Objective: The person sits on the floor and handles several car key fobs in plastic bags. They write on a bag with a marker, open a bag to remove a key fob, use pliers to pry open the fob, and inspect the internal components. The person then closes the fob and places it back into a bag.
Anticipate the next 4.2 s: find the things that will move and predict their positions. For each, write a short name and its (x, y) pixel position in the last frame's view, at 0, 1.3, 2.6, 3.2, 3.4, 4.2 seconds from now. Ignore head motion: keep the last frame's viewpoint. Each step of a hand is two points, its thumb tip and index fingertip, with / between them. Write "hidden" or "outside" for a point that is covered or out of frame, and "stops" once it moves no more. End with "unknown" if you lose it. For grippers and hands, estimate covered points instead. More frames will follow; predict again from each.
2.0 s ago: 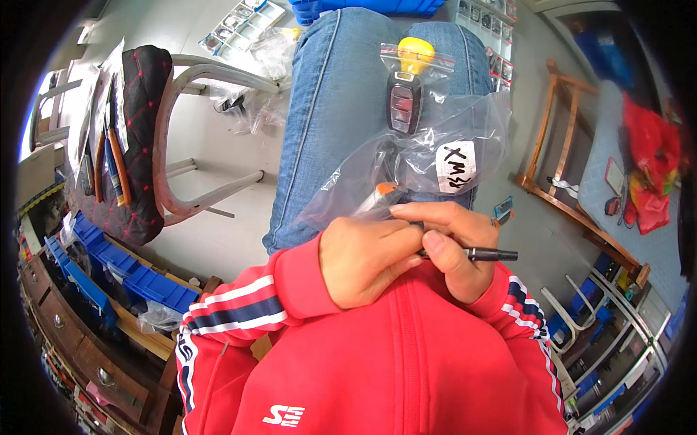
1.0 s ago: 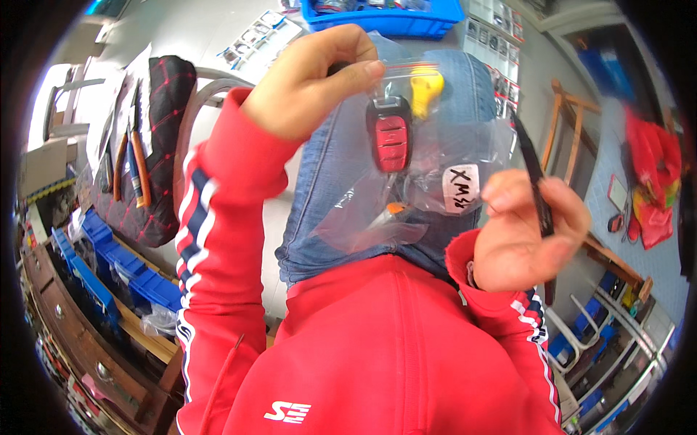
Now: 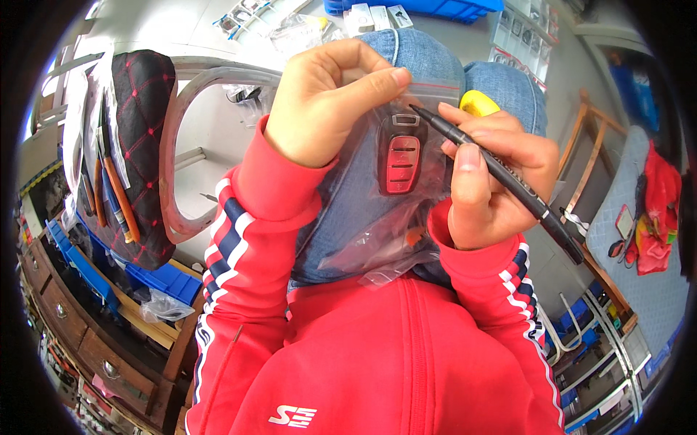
black marker pen: (501, 174) (505, 170) (518, 173) (564, 192) (597, 234) (513, 411)
left hand: (407, 78)/(403, 86) (401, 77)/(395, 86) (399, 76)/(392, 83) (400, 79)/(394, 82) (418, 83)/(411, 85) outside/(481, 161)
right hand: (466, 146)/(490, 129) (455, 140)/(483, 129) (463, 137)/(489, 133) (553, 190)/(581, 162) (596, 238)/(615, 206) (526, 337)/(533, 303)

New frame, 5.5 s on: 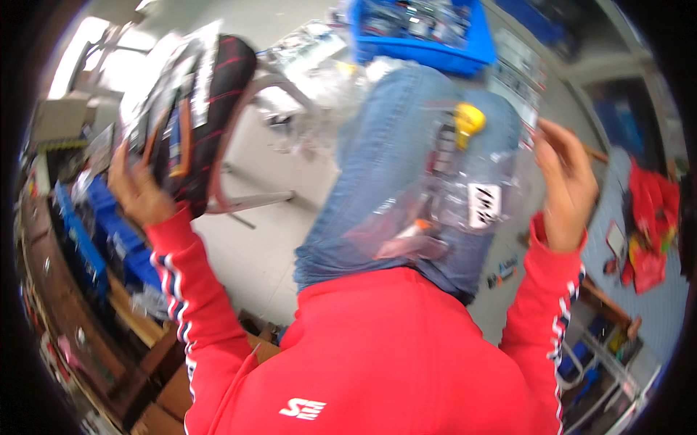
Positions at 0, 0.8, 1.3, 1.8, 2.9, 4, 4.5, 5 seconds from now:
red-buttoned key fob in small zip bag: (443, 148) (542, 186) (584, 208) (560, 211) (423, 210) hidden hidden hidden
large clear bag labelled XM38: (449, 207) (449, 207) (442, 210) (446, 229) (472, 223) hidden hidden hidden
small empty clear bag: (414, 249) (414, 249) (414, 249) (414, 249) (414, 249) (333, 201) (291, 143) hidden
left hand: (135, 160)/(125, 144) (474, 173)/(499, 171) (479, 176)/(495, 177) (466, 230)/(481, 219) (411, 188)/(419, 115) (331, 207)/(339, 202) (260, 138)/(271, 150) (235, 145)/(236, 149)
right hand: (544, 144)/(544, 123) (607, 130)/(599, 130) (622, 240)/(618, 227) (621, 220)/(615, 200) (624, 179)/(633, 141) unknown

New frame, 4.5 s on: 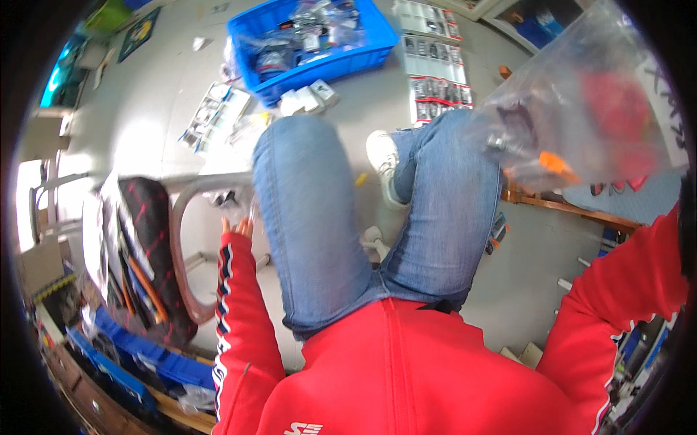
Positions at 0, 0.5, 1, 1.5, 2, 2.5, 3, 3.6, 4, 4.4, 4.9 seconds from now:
large clear bag labelled XM38: hidden hidden (419, 93) (433, 95) (433, 95) (433, 95) (433, 95) (433, 95) (433, 95) (421, 110) (420, 92)
yellow plastic pry tool: (362, 179) (362, 179) (362, 179) hidden hidden hidden (286, 205) (119, 278) hidden hidden hidden
left hand: (217, 218)/(233, 222) (197, 241)/(200, 241) (191, 222)/(178, 208) (181, 235)/(169, 220) (189, 227)/(177, 211) (229, 211)/(221, 194) (247, 203)/(278, 168) (115, 294)/(95, 281) (228, 228)/(206, 193) (246, 89)/(248, 89) (322, 117)/(327, 120)

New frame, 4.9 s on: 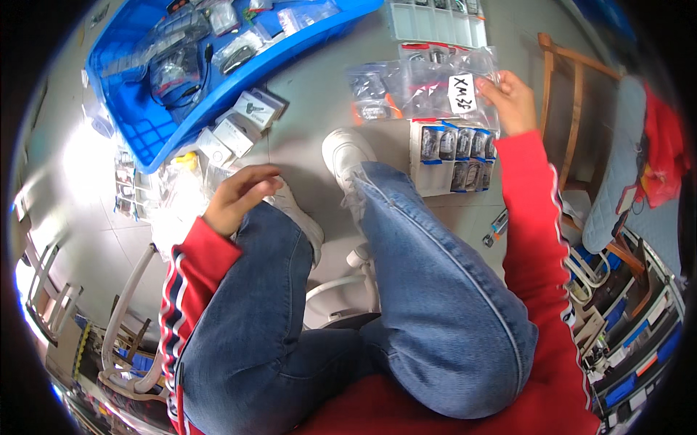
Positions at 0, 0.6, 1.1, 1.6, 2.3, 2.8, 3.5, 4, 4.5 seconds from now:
red-buttoned key fob in small zip bag: (370, 87) (384, 58) (374, 54) hidden hidden hidden hidden hidden hidden
large clear bag labelled XM38: (425, 89) (445, 61) (446, 65) (431, 59) stops
black key fob in bag with white label and orange dot: (183, 107) (183, 107) (183, 107) (183, 107) (183, 107) (183, 107) (195, 102) (270, 102) (298, 135)
silver-black key fob in small clear bag: (240, 51) (240, 51) (240, 51) (240, 51) (248, 58) (233, 61) stops
left hand: (264, 184)/(275, 172) (298, 184)/(306, 174) (279, 152)/(282, 137) (267, 124)/(268, 115) (257, 128)/(262, 119) (213, 126)/(212, 118) (193, 100)/(198, 95) (225, 71)/(227, 57) (263, 129)/(263, 98)
right hand: (476, 83)/(480, 80) (507, 55)/(513, 56) (519, 57)/(530, 47) (255, 41)/(249, 34) (257, 55)/(257, 42) (263, 37)/(259, 26) outside (255, 116)/(255, 106) (303, 127)/(285, 132)

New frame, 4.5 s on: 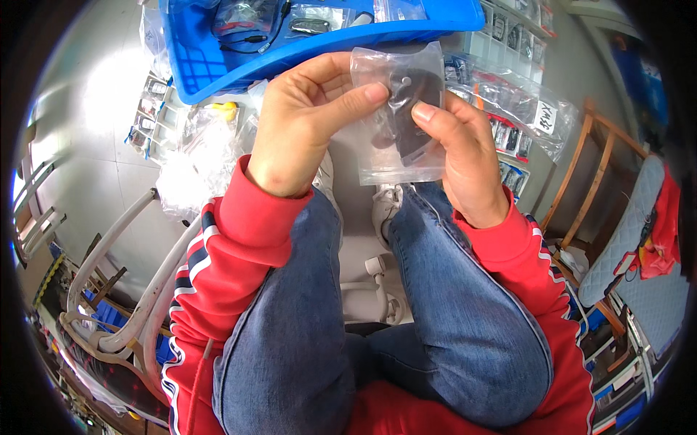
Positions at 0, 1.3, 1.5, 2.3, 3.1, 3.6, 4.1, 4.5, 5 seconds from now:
black key fob in bag with white label and orange dot: (403, 112) (394, 100) (424, 103) (393, 102) (458, 112) (461, 115) stops
left hand: (378, 91)/(383, 62) (341, 50)/(351, 45) (375, 37)/(392, 31) (372, 47)/(366, 57) (437, 154)/(442, 145) (440, 159)/(442, 147) (440, 159)/(444, 143) (441, 159)/(444, 147) (440, 162)/(443, 152)
right hand: (421, 106)/(393, 104) (419, 112)/(384, 99) (442, 106)/(376, 109) (415, 91)/(348, 129) (494, 61)/(485, 65) unknown

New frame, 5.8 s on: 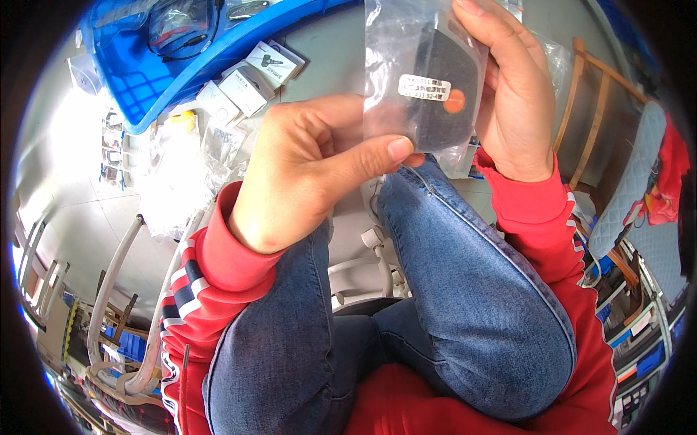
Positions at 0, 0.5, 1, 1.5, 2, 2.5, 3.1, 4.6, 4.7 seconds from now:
black key fob in bag with white label and orange dot: (427, 84) (425, 85) (425, 80) (424, 81) (424, 82) (424, 82) (425, 82) (399, 39) (398, 46)
left hand: (408, 147)/(411, 135) (406, 148)/(414, 128) (400, 144)/(404, 139) (399, 147)/(407, 134) (401, 147)/(406, 137) (401, 146)/(406, 134) (402, 144)/(407, 137) (292, 41)/outside (296, 39)/outside
right hand: (460, 4)/(444, 12) (461, 6)/(444, 14) (474, 14)/(445, 13) (474, 15)/(443, 11) (473, 14)/(444, 14) (472, 16)/(442, 12) (471, 13)/(443, 13) (412, 46)/(395, 93) (413, 45)/(418, 109)

